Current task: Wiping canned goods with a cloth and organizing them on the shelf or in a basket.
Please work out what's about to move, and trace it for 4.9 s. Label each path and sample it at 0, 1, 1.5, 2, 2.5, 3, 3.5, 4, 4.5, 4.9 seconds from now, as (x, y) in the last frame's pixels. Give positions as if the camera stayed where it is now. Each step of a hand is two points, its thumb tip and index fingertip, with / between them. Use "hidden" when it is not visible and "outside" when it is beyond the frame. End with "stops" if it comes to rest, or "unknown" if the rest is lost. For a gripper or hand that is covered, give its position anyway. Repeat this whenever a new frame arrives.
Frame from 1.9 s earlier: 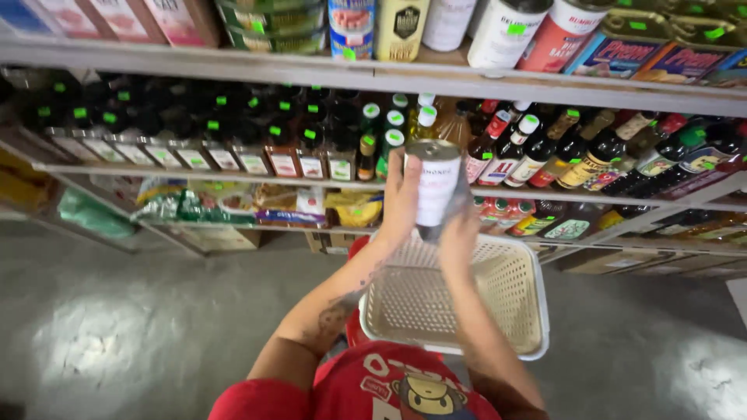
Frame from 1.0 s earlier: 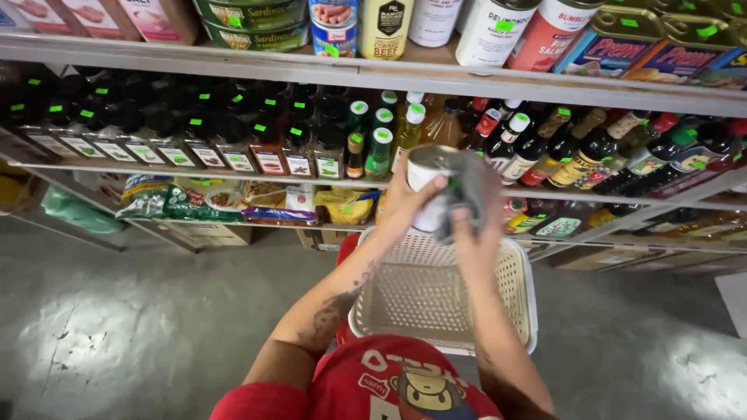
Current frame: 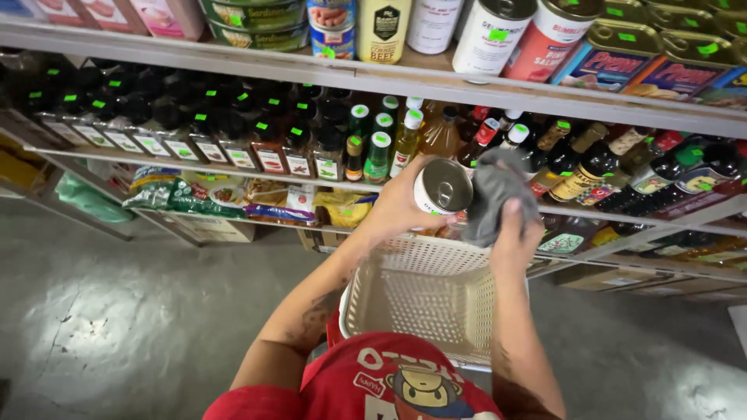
white Delimondo can: (441, 189) (438, 184) (442, 179) (440, 188) (437, 187) (431, 192) (442, 171) (441, 197) (431, 210) (438, 201)
grey cloth: (500, 192) (436, 238) (503, 187) (475, 182) (435, 235) (463, 198) (440, 230) (468, 167) (457, 188) (473, 202)
left hand: (451, 225)/(442, 160) (456, 195)/(436, 152) (457, 213)/(433, 147) (460, 204)/(438, 158) (430, 152)/(424, 156) (424, 161)/(418, 165) (460, 189)/(424, 141) (445, 170)/(426, 157) (444, 200)/(441, 167) (443, 182)/(432, 163)
right hand: (494, 189)/(501, 186) (460, 189)/(460, 176) (497, 206)/(506, 211) (480, 174)/(487, 166) (471, 204)/(465, 189) (471, 211)/(478, 194) (474, 190)/(458, 187) (472, 183)/(468, 172) (461, 178)/(469, 153) (490, 184)/(487, 168)

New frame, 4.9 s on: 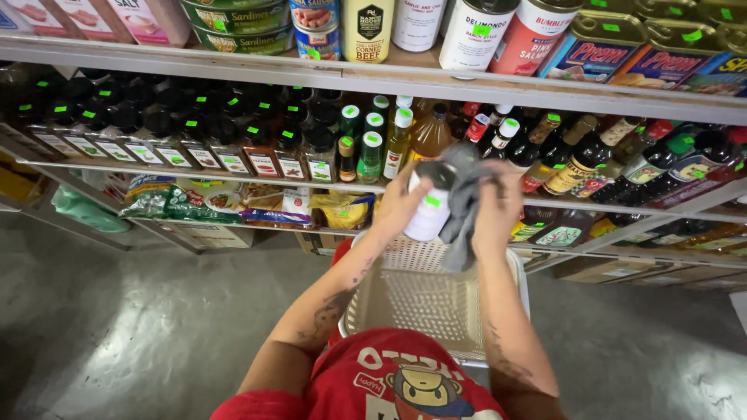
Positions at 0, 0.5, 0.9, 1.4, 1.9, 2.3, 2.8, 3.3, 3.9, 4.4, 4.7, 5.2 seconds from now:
white Delimondo can: (430, 201) (430, 182) (422, 188) (418, 175) (425, 189) (415, 161) (412, 169) (428, 202) (429, 208) (419, 184) (410, 175) (411, 179)
grey cloth: (463, 201) (423, 250) (469, 183) (444, 198) (465, 170) (439, 193) (442, 218) (436, 171) (446, 188) (449, 193) (437, 204) (455, 195)
left hand: (433, 181)/(423, 162) (425, 189)/(417, 142) (404, 164)/(399, 154) (405, 149)/(400, 140) (430, 191)/(422, 153) (393, 138)/(394, 139) (382, 155)/(391, 136) (411, 172)/(426, 155) (416, 170)/(432, 169) (384, 146)/(411, 154) (366, 148)/(400, 151) (377, 145)/(396, 145)
right hand: (480, 182)/(476, 166) (459, 196)/(455, 191) (506, 187)/(515, 169) (469, 201)/(466, 181) (466, 176)/(471, 167) (440, 190)/(472, 180) (463, 198)/(457, 192) (436, 183)/(439, 171) (440, 191)/(444, 176) (443, 189)/(450, 184) (442, 204)/(450, 202) (461, 197)/(464, 184)

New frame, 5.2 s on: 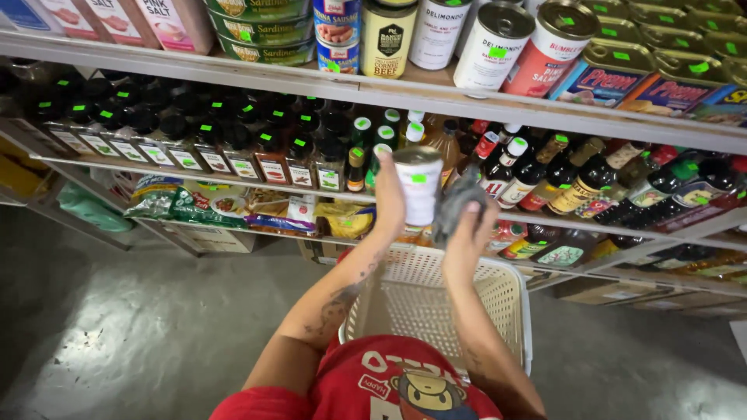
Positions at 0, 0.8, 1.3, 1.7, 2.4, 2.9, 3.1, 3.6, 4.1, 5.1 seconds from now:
white Delimondo can: (417, 186) (446, 193) (425, 193) (433, 194) (422, 175) (422, 188) (436, 200) (423, 194) (433, 199) (432, 171)
grey cloth: (460, 203) (489, 189) (457, 193) (465, 198) (442, 191) (459, 220) (469, 202) (444, 203) (464, 202) (453, 217)
left hand: (385, 151)/(403, 153) (457, 227)/(440, 168) (449, 188)/(425, 167) (447, 182)/(424, 158) (425, 158)/(417, 160) (440, 190)/(416, 155) (451, 231)/(437, 171) (432, 229)/(426, 169) (447, 234)/(435, 174) (437, 175)/(415, 137)
right hand: (465, 205)/(469, 193) (481, 189)/(486, 177) (461, 180)/(467, 159) (478, 180)/(459, 177) (423, 206)/(437, 189) (468, 205)/(479, 203) (471, 182)/(474, 172) (440, 230)/(437, 214) (458, 208)/(460, 194) (445, 213)/(461, 188)

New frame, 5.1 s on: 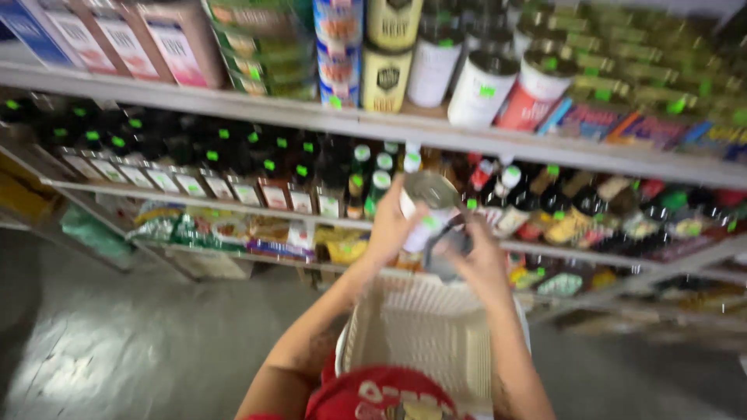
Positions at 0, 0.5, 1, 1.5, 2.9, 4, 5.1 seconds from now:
white Delimondo can: (427, 208) (461, 79) (436, 64) (429, 73) (433, 70) (431, 70) (431, 53)
grey cloth: (447, 251) (444, 143) (444, 126) (453, 125) (446, 125) (441, 120) (445, 113)
left hand: (432, 211)/(411, 176) (449, 128)/(435, 56) (429, 107)/(410, 67) (423, 114)/(404, 93) (426, 104)/(413, 96) (421, 107)/(409, 108) (431, 92)/(415, 51)
right hand: (440, 247)/(455, 224) (442, 116)/(486, 87) (436, 120)/(467, 104) (452, 113)/(456, 110) (442, 112)/(464, 120) (443, 107)/(458, 113) (445, 93)/(461, 60)

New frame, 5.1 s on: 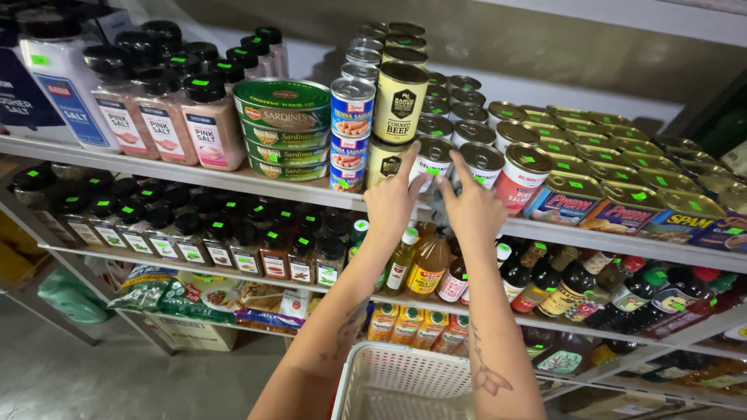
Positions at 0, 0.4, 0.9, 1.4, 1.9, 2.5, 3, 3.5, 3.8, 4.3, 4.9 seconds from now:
white Delimondo can: (431, 162) (432, 165) (430, 166) (409, 168) stops
grey cloth: (442, 204) (448, 207) (447, 209) (428, 132) (433, 163) outside outside outside stops
yellow corned beef can: (399, 103) (399, 103) (399, 103) (404, 95) (451, 106) (396, 399) outside outside stops
yellow corned beef can: (404, 56) (404, 56) (404, 56) (404, 56) hidden hidden hidden hidden (386, 71) (419, 59) (422, 395)
left hand: (428, 177)/(414, 144) (429, 186)/(421, 144) (430, 186)/(421, 148) (399, 84)/(403, 63) (433, 135)/(440, 117) (402, 387)/(393, 393) (397, 408)/(394, 416) (422, 286)/(419, 279) (376, 35)/(380, 27) (412, 47)/(410, 42) (417, 410)/(422, 369)
right hand: (440, 180)/(453, 153) (451, 191)/(484, 156) (452, 190)/(475, 162) (431, 113)/(436, 72) (427, 129)/(484, 83) (394, 419)/(411, 398) outside/(381, 418) (434, 338)/(423, 332) (401, 82)/(421, 28) (443, 50)/(432, 30) (404, 413)/(426, 367)

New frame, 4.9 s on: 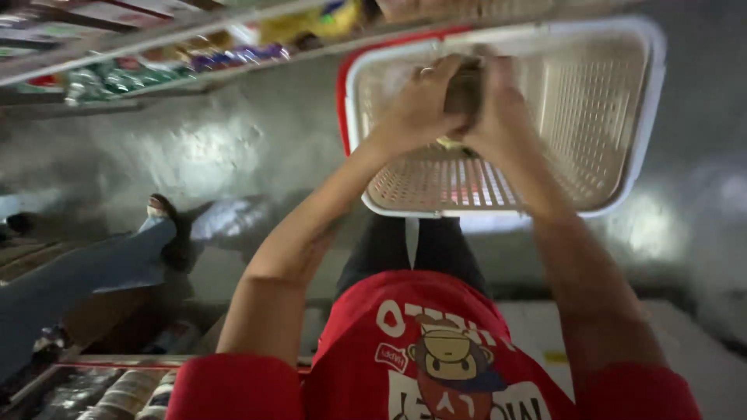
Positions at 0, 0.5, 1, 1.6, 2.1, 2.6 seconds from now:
yellow corned beef can: (462, 99) (403, 143) (431, 162) hidden hidden hidden
left hand: (460, 117)/(463, 57) (403, 137)/(405, 114) (433, 151)/(429, 150) unknown
right hand: (442, 124)/(469, 54) (402, 160)/(402, 124) (428, 142)/(432, 143) unknown

